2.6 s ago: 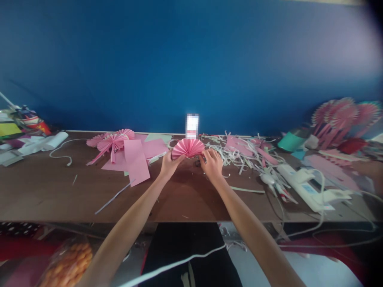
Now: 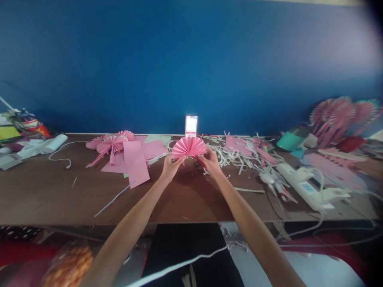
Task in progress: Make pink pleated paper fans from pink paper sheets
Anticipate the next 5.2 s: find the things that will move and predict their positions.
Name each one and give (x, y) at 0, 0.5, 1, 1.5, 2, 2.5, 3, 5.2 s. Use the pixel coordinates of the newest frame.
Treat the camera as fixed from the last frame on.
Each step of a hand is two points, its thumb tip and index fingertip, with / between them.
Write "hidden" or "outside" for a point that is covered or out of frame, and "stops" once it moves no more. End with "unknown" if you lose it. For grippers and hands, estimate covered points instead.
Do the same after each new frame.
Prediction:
left hand: (185, 157)/(184, 162) (184, 154)/(182, 151) (185, 157)/(181, 151) (190, 159)/(188, 156) stops
right hand: (199, 155)/(201, 148) (194, 157)/(194, 152) (192, 161)/(193, 155) (197, 155)/(200, 150) (196, 155)/(199, 150) (194, 156)/(195, 154) (190, 159)/(191, 156) (198, 155)/(197, 150)

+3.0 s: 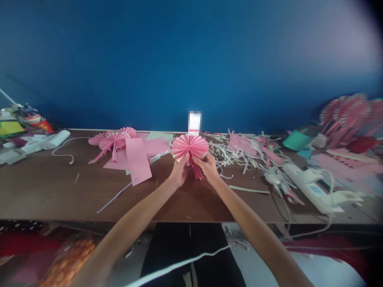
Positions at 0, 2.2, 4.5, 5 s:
pink pleated paper fan: (190, 148) (197, 148) (193, 149) (199, 152)
right hand: (194, 158)/(194, 154) (202, 153)/(201, 148) (199, 156)/(205, 143) (210, 151)/(220, 143)

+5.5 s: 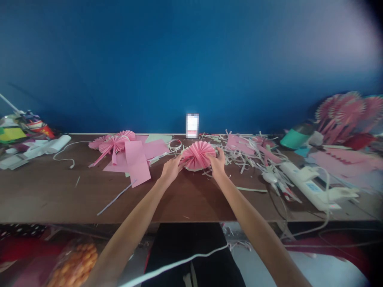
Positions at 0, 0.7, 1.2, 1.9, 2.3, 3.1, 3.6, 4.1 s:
right hand: (207, 153)/(215, 146) (195, 161)/(191, 160) (198, 161)/(194, 155) (198, 161)/(194, 153) (197, 162)/(193, 153) (197, 165)/(191, 163) (197, 165)/(191, 163) (192, 167)/(192, 164)

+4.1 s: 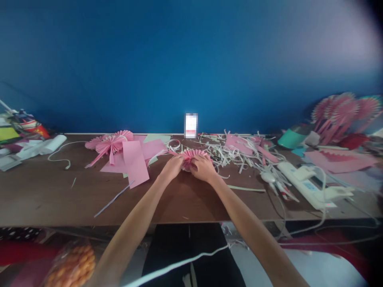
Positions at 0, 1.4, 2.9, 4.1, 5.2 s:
left hand: (181, 163)/(186, 163) (176, 165)/(182, 159) (176, 160)/(179, 157) (182, 166)/(181, 165) (177, 165)/(184, 163)

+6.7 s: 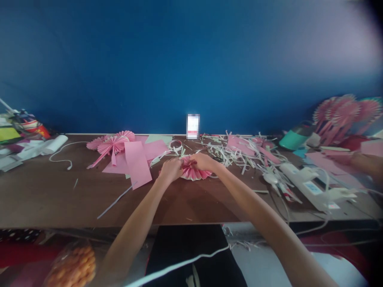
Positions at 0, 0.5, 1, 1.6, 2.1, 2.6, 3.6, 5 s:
pink pleated paper fan: (193, 168) (191, 168) (191, 170) (186, 156) (178, 142) (193, 152) (192, 157) (189, 160)
left hand: (179, 168)/(181, 167) (185, 168)/(185, 166) (185, 167)/(185, 168) (177, 159)/(179, 161) (183, 158)/(181, 155) (187, 165)/(186, 161) (192, 163)/(192, 160) (189, 161)/(189, 158)
right hand: (193, 165)/(191, 167) (191, 165)/(190, 166) (192, 165)/(190, 166) (202, 151)/(197, 146) (192, 161)/(190, 155) (204, 153)/(201, 153) (201, 156)/(200, 154) (205, 152)/(206, 145)

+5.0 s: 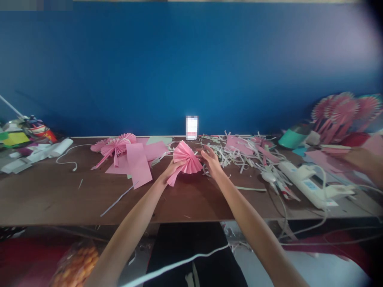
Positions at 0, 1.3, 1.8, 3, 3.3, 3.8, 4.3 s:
pink pleated paper fan: (187, 159) (193, 160) (192, 163) (186, 164) (186, 165) stops
thin white tape strip: hidden hidden hidden (204, 161) (199, 145) (192, 143) (191, 144)
left hand: (187, 161)/(187, 158) (187, 162)/(190, 159) (186, 162)/(188, 163) (181, 167)/(183, 164) (185, 166)/(183, 164) (177, 157)/(179, 150) (171, 153)/(173, 151)
right hand: (203, 152)/(204, 145) (199, 156)/(201, 148) (196, 159)/(197, 149) (208, 164)/(207, 164) (206, 150)/(204, 149) (202, 161)/(194, 158) (200, 162)/(194, 160)

